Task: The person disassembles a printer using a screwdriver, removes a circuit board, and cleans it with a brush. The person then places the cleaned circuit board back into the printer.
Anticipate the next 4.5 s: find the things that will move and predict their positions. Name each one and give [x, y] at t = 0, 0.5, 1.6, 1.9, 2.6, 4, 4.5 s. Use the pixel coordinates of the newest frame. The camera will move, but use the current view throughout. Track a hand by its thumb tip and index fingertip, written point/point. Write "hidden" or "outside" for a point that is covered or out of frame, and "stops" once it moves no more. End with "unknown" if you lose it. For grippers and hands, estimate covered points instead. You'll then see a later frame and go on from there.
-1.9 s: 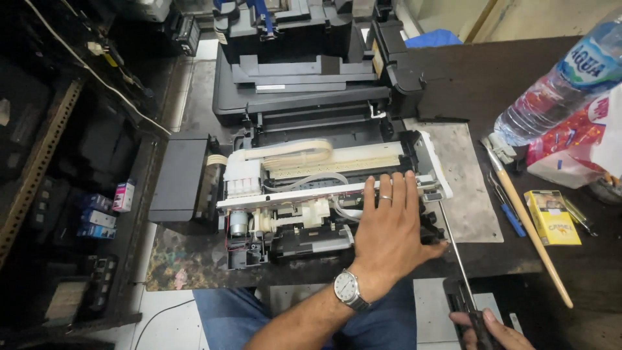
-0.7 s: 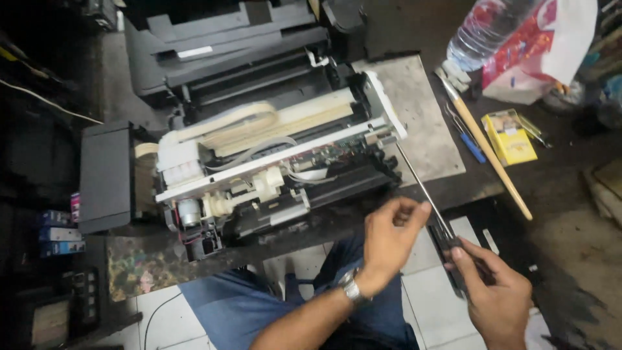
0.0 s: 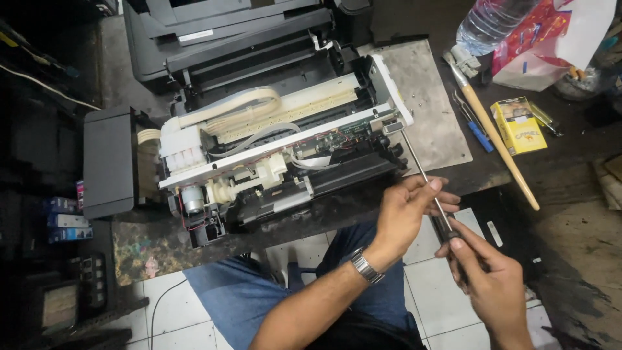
long screwdriver with black handle: [442, 214] [438, 217] [436, 222] [444, 219] [448, 223] [471, 143] [461, 134]
left hand: [439, 182]/[448, 183] [434, 176]/[446, 182] [439, 177]/[439, 179] [425, 170]/[455, 183] [445, 181]/[452, 180] [432, 244]/[439, 245] [313, 285]/[322, 282]
right hand: [454, 244]/[449, 218] [456, 240]/[430, 239] [436, 240]/[426, 224] [451, 202]/[426, 221] [434, 221]/[439, 231] [469, 154]/[467, 146] [451, 127]/[461, 113]

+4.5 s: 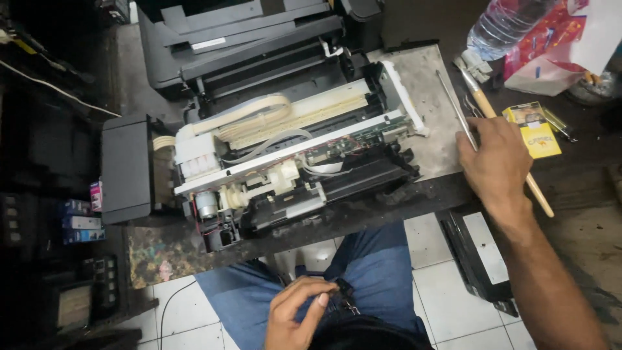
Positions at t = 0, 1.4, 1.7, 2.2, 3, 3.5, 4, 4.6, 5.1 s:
long screwdriver with black handle: [472, 141] [450, 91] stops
left hand: [326, 292]/[335, 289] [341, 200]/[338, 191] [338, 175]/[313, 177] [322, 160]/[308, 182] [335, 178]/[303, 183] [333, 174]/[307, 182] [334, 173]/[311, 174] [353, 162]/[339, 143] [143, 301]/[99, 299]
right hand: [462, 134]/[472, 120] [398, 136]/[402, 120] [397, 134]/[404, 120] [398, 135]/[403, 121] [397, 137]/[404, 123] [402, 144]/[401, 126] [407, 135]/[408, 121] [442, 118]/[442, 116] [387, 65]/[394, 63]

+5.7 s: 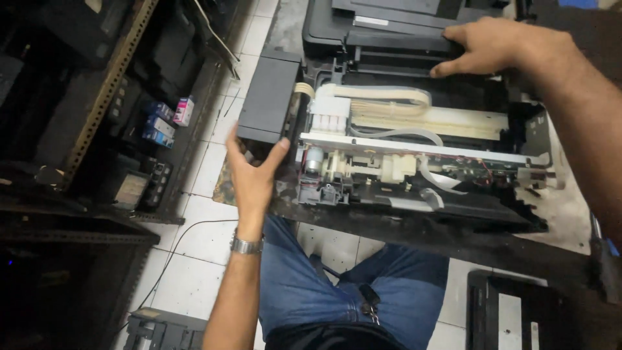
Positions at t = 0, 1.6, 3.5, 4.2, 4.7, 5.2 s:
open printer chassis: [418, 146] [416, 152] [404, 225] [395, 222] [377, 211] [356, 165]
dark gray ink tank box: [269, 99] [278, 127] [410, 51] [434, 68] [448, 67] [520, 85]
left hand: [283, 142]/[235, 123] [482, 152]/[489, 137] [348, 234]/[374, 251] [364, 193]/[355, 194] [362, 158]/[348, 174] [361, 101]/[335, 109]
right hand: [436, 76]/[446, 30] [304, 119]/[255, 102] [432, 78]/[430, 24] [455, 105]/[468, 51] [463, 100]/[485, 48] [520, 119]/[559, 79]

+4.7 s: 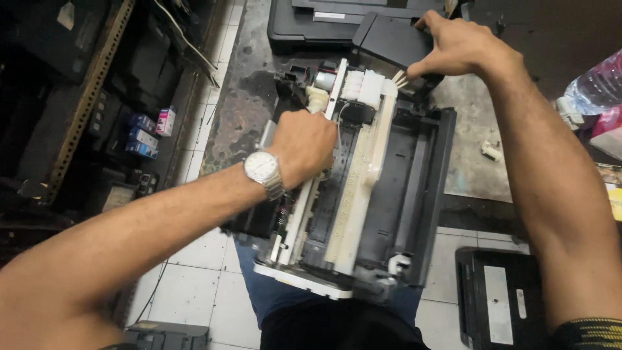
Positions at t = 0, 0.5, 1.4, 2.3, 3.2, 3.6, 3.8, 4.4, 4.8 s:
open printer chassis: [345, 183] [317, 139] [318, 135] [333, 140] [352, 145] stops
dark gray ink tank box: [397, 49] [458, 57] [482, 84] hidden hidden hidden hidden hidden hidden
green circuit board: hidden hidden hidden [244, 110] [232, 118] [238, 117] [238, 116] [240, 113] [234, 113]
left hand: [327, 136]/[314, 152] [315, 81]/[293, 91] [290, 54]/[269, 49] [205, 150]/[209, 144] [204, 140]/[212, 142] [206, 137]/[213, 138] [211, 135]/[210, 120] [201, 126]/[205, 113] [204, 128]/[213, 139]
right hand: [409, 74]/[424, 27] [455, 84]/[487, 47] [480, 107]/[474, 107] [334, 228]/[337, 206] [239, 111]/[242, 106] [245, 113]/[246, 104] [251, 116]/[242, 99] [244, 116]/[239, 103] [242, 117]/[241, 101]

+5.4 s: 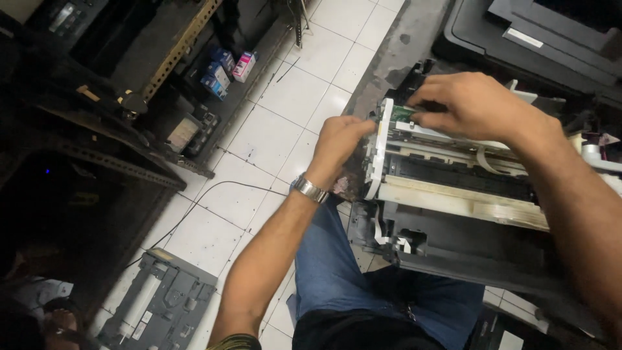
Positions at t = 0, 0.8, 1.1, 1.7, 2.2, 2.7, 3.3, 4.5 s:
left hand: [377, 128]/[358, 139] [385, 129]/[364, 137] [387, 126]/[371, 139] [383, 127]/[373, 138] [380, 127]/[374, 135] [388, 105]/[373, 111] [387, 111]/[379, 116] [401, 115]/[382, 97]
right hand: [418, 123]/[410, 103] [417, 120]/[415, 102] [415, 120]/[415, 100] [415, 125]/[420, 105] [417, 119]/[421, 109] [423, 114]/[421, 108] [425, 117]/[424, 116] [428, 124]/[415, 109]

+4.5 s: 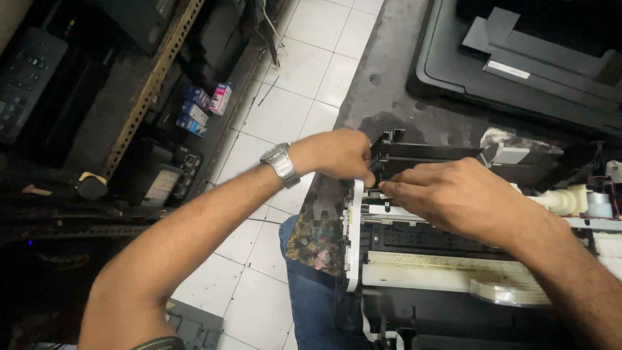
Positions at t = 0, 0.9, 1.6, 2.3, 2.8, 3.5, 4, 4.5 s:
green circuit board: [376, 195] [377, 195] [387, 193] [384, 193] [382, 192] [386, 191] [379, 189] [393, 180]
left hand: [375, 185]/[350, 171] [377, 185]/[364, 188] [361, 190]/[371, 191] [358, 197]/[370, 199] [359, 197]/[372, 193] [356, 197]/[360, 196] [347, 191]/[352, 191] [355, 192]/[365, 189]
right hand: [403, 205]/[387, 188] [402, 202]/[387, 187] [409, 197]/[391, 178] [402, 197]/[397, 181] [406, 193]/[392, 176] [402, 192]/[392, 171] [388, 191]/[385, 170] [405, 179]/[395, 157]

